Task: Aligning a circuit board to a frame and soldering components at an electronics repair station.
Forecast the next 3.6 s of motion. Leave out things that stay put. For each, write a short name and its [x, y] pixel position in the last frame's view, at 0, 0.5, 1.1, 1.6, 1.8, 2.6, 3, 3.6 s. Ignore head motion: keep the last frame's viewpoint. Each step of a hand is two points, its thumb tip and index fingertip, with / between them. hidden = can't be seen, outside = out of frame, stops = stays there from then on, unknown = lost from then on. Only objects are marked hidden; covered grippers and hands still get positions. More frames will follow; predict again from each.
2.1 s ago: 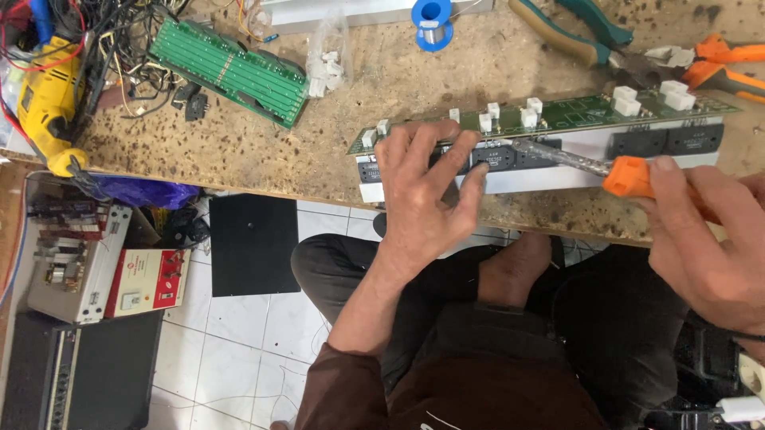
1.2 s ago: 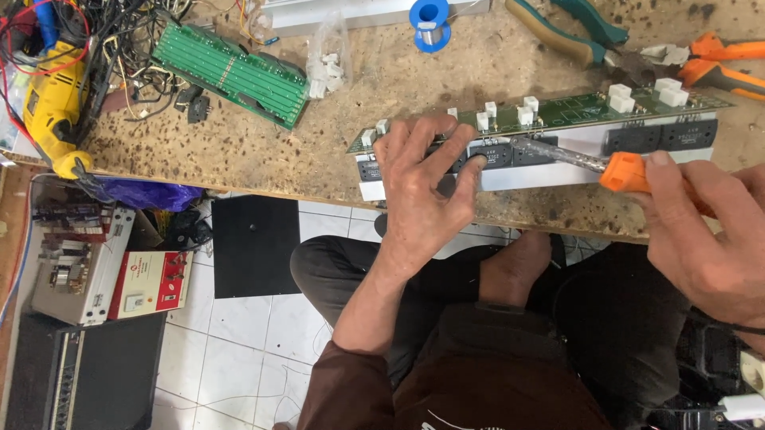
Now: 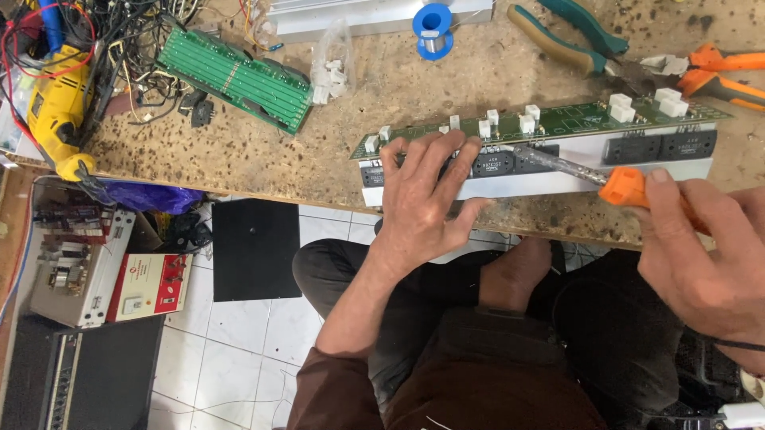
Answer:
left hand: [490, 195]/[476, 144] [484, 197]/[484, 181] [469, 180]/[492, 174] [480, 197]/[482, 164] [491, 201]/[484, 175] [467, 166]/[466, 167] [453, 167]/[474, 152] [469, 170]/[463, 165]

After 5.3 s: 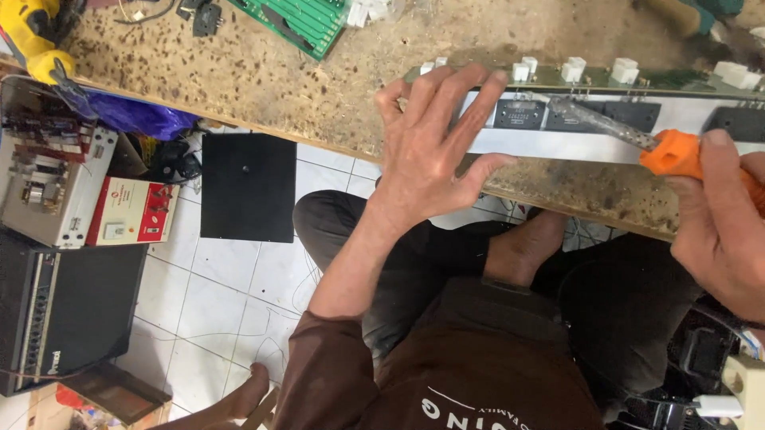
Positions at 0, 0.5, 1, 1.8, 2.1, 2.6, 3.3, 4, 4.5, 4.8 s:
orange-handled soldering iron: [669, 153] hidden hidden [661, 160] [660, 160] [711, 158] [655, 161] [655, 166] [658, 163] [705, 166]
long green circuit board on aluminium frame: [598, 107] [593, 109] [593, 108] [602, 108] [602, 110] [612, 109] [630, 109] [619, 110] [629, 108] [636, 107]
left hand: [509, 156]/[501, 75] [507, 159]/[501, 83] [506, 159]/[502, 88] [512, 158]/[503, 91] [517, 158]/[505, 93] [516, 156]/[505, 93] [520, 157]/[508, 93] stops

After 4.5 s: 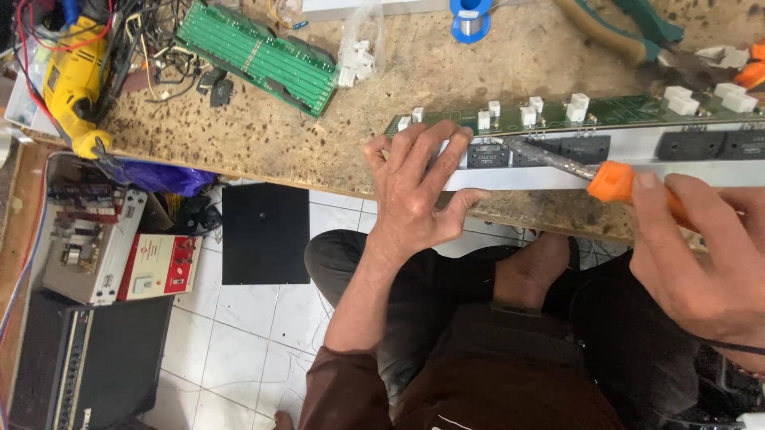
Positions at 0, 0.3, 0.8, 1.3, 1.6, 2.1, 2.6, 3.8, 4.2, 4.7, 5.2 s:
orange-handled soldering iron: [612, 183] [658, 180] [681, 173] [671, 176] [668, 176] [681, 179] [694, 188] [680, 186] [676, 191] [670, 182] [678, 169]
long green circuit board on aluminium frame: [569, 140] [574, 139] [580, 140] [575, 140] [572, 142] [582, 137] [594, 138] [583, 142] [582, 139] stops
left hand: [488, 190]/[470, 136] [487, 189]/[471, 136] [492, 190]/[473, 134] [488, 189]/[471, 135] [486, 191]/[469, 135] [501, 189]/[481, 125] [515, 187]/[502, 119] [507, 174]/[514, 127] [520, 174]/[516, 126] [515, 174]/[517, 120] [519, 176]/[514, 107]
right hand: [634, 195]/[641, 180] [689, 198]/[697, 173] [686, 200]/[719, 165] [684, 198]/[710, 168] [680, 201]/[707, 165] [691, 205]/[723, 171] [702, 216]/[736, 177] [692, 211]/[722, 179] [697, 228]/[717, 189] [695, 205]/[717, 180] unknown

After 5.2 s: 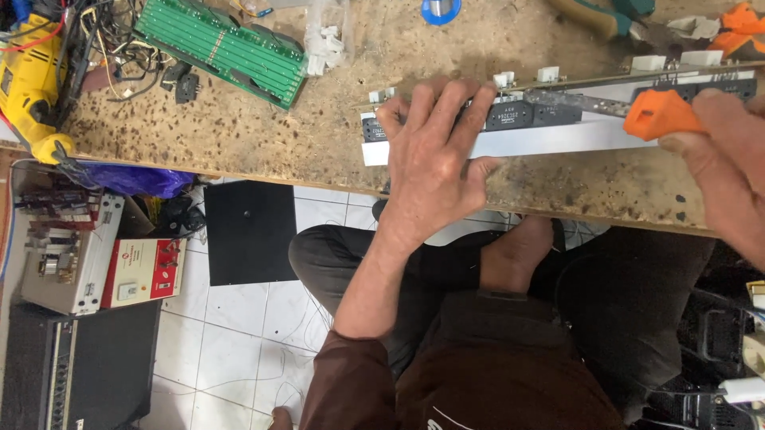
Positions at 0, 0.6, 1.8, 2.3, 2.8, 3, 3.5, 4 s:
orange-handled soldering iron: [651, 146] [660, 129] [645, 139] [640, 159] [642, 161] [640, 165] [637, 170] [642, 172]
left hand: [495, 162]/[485, 90] [493, 155]/[486, 86] [496, 149]/[485, 91] [493, 153]/[490, 99] [495, 152]/[493, 98] [494, 154]/[493, 101] [496, 156]/[492, 103] [477, 168]/[492, 105]

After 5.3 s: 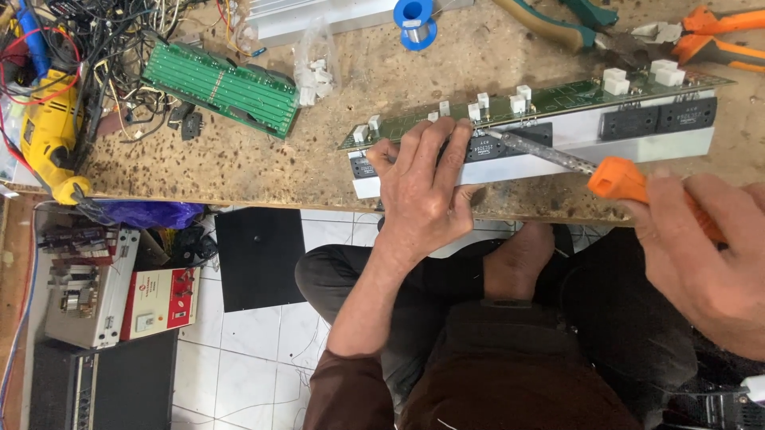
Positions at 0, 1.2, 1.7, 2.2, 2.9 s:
orange-handled soldering iron: [614, 178] [651, 175] [673, 100] [664, 99] [663, 94]
left hand: [462, 174]/[464, 123] [471, 178]/[469, 129] [475, 183]/[470, 130] [478, 185]/[469, 125] [490, 181]/[475, 127]
right hand: [623, 204]/[658, 180] [666, 197]/[701, 225] [655, 130]/[690, 130] [649, 130]/[719, 74] [646, 126]/[721, 72]

